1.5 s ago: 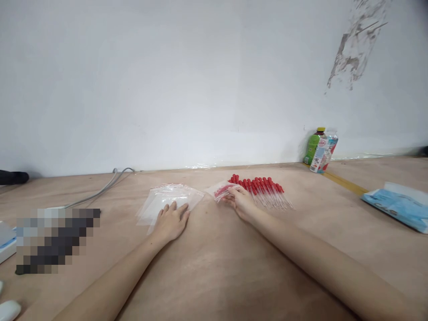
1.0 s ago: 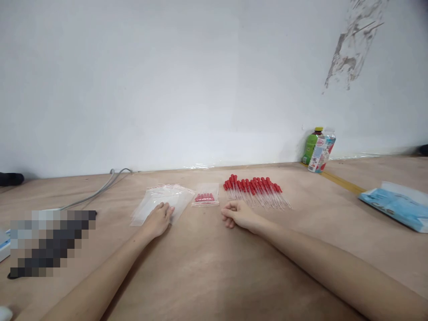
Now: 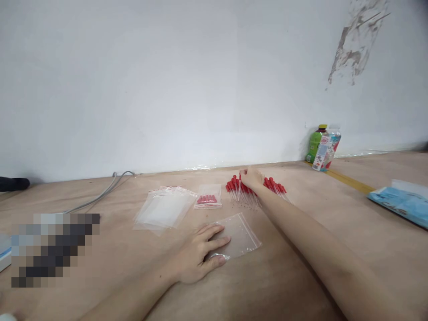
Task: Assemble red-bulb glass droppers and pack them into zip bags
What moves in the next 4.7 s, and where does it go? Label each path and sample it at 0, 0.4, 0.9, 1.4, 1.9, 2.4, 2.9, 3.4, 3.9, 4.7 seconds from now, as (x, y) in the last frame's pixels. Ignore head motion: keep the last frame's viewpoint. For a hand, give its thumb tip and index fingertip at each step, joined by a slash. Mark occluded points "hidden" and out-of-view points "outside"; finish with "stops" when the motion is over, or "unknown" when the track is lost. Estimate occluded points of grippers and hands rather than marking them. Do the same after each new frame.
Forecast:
red-bulb glass dropper: (241, 184) (262, 204) (262, 210) (261, 212) (242, 236) (230, 241) (239, 234) (239, 240) (237, 245) (237, 244)
left hand: (224, 261)/(231, 239) (223, 261)/(231, 238) (223, 260)/(231, 238) (224, 260)/(232, 237) (225, 259)/(230, 229) (225, 258)/(231, 229) (219, 251)/(227, 232) (220, 247)/(230, 237) (219, 244)/(219, 248) (221, 249)/(224, 240)
right hand: (242, 169)/(242, 175) (273, 184)/(271, 188) (273, 194)/(273, 197) (272, 196)/(273, 199) (258, 233)/(254, 228) (241, 231)/(243, 238) (251, 239)/(253, 230) (256, 238)/(252, 240) (258, 195)/(258, 197) (259, 189)/(260, 187)

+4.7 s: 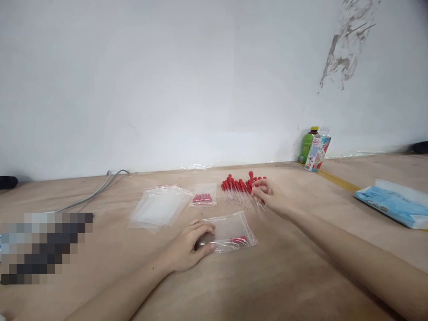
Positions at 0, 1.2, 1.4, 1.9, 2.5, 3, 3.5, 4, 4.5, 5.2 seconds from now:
red-bulb glass dropper: (255, 189) (231, 231) (228, 235) stops
red-bulb glass dropper: hidden hidden hidden hidden (257, 207) (242, 222) (229, 229) stops
red-bulb glass dropper: hidden hidden hidden hidden hidden hidden hidden (231, 184) (258, 197) (250, 210)
left hand: (214, 246)/(218, 237) (216, 251)/(219, 227) (216, 251)/(216, 237) (214, 246)/(216, 240) (214, 247)/(223, 236) (214, 247)/(221, 226) stops
right hand: (252, 188)/(254, 186) (243, 230)/(245, 230) (244, 223)/(242, 228) (243, 189)/(243, 184) (258, 202)/(263, 192) (254, 212)/(253, 209) (243, 217)/(238, 212) (229, 175)/(230, 177) (267, 180)/(268, 180) (262, 199)/(264, 199)

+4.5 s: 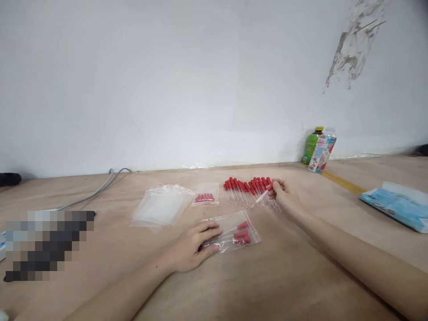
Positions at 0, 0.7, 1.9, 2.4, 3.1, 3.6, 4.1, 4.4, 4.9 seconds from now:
red-bulb glass dropper: (261, 197) (253, 211) (226, 226) (226, 225) (226, 225) (225, 223) (225, 224) (225, 224) hidden
red-bulb glass dropper: hidden hidden hidden hidden (261, 206) (250, 215) (236, 224) (231, 229) hidden
left hand: (217, 248)/(226, 231) (217, 248)/(224, 229) (217, 248)/(227, 236) (217, 248)/(225, 229) (217, 248)/(227, 233) (217, 248)/(226, 232) (217, 248)/(226, 228) (217, 248)/(225, 229) (216, 244)/(222, 223)
right hand: (271, 180)/(271, 180) (265, 199)/(267, 199) (249, 200)/(249, 201) (240, 194)/(241, 184) (262, 203)/(269, 187) (253, 211)/(254, 206) (245, 225)/(242, 223) (248, 224)/(244, 220) (235, 217)/(236, 221)

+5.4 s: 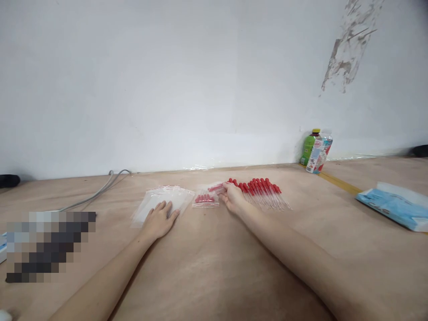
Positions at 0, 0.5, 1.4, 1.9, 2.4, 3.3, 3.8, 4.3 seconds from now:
clear zip bag: (215, 188) (213, 190) (208, 193) stops
clear zip bag: (164, 204) (201, 198) (232, 236) (231, 235) (231, 234) stops
red-bulb glass dropper: hidden (243, 191) (262, 206) (255, 214) (245, 227) (231, 239) (234, 239) (234, 238)
left hand: (176, 210)/(171, 203) (187, 209)/(192, 198) (215, 248)/(225, 233) (215, 248)/(224, 231) (216, 251)/(224, 231) (221, 252)/(226, 235) (217, 245)/(226, 231) (216, 247)/(226, 238)
right hand: (222, 186)/(219, 183) (245, 191)/(244, 191) (263, 198)/(270, 183) (256, 210)/(261, 202) (254, 231)/(257, 229) (243, 238)/(243, 235) (246, 195)/(244, 193) (239, 187)/(238, 178)

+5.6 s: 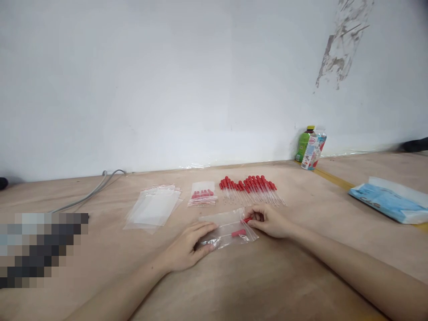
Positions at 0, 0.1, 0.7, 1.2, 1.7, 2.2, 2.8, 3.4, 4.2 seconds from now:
red-bulb glass dropper: (239, 222) (234, 226) (227, 230) stops
red-bulb glass dropper: hidden hidden hidden hidden (239, 190) (229, 202) (260, 205) (257, 213) (229, 225)
right hand: (247, 222)/(245, 222) (246, 224)/(242, 223) (242, 217)/(235, 211) (229, 185)/(229, 185) (234, 184)/(237, 185) (226, 201)/(229, 194) (264, 206)/(265, 208) (260, 215)/(259, 217) (241, 221)/(236, 223)

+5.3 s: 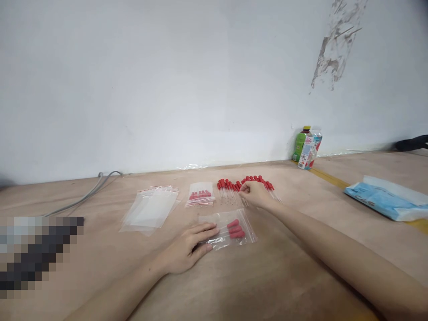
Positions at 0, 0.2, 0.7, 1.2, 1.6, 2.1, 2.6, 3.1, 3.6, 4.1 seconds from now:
red-bulb glass dropper: hidden hidden (232, 184) (256, 205) (252, 209) (237, 221) (226, 222) (222, 224) (221, 222) (218, 219)
right hand: (242, 194)/(242, 195) (233, 188)/(232, 186) (233, 182)/(232, 178) (255, 200)/(262, 192) (256, 203)/(259, 201) (247, 222)/(243, 218) (237, 218)/(234, 220) (244, 201)/(243, 202) (232, 197)/(230, 186) (255, 197)/(261, 184)

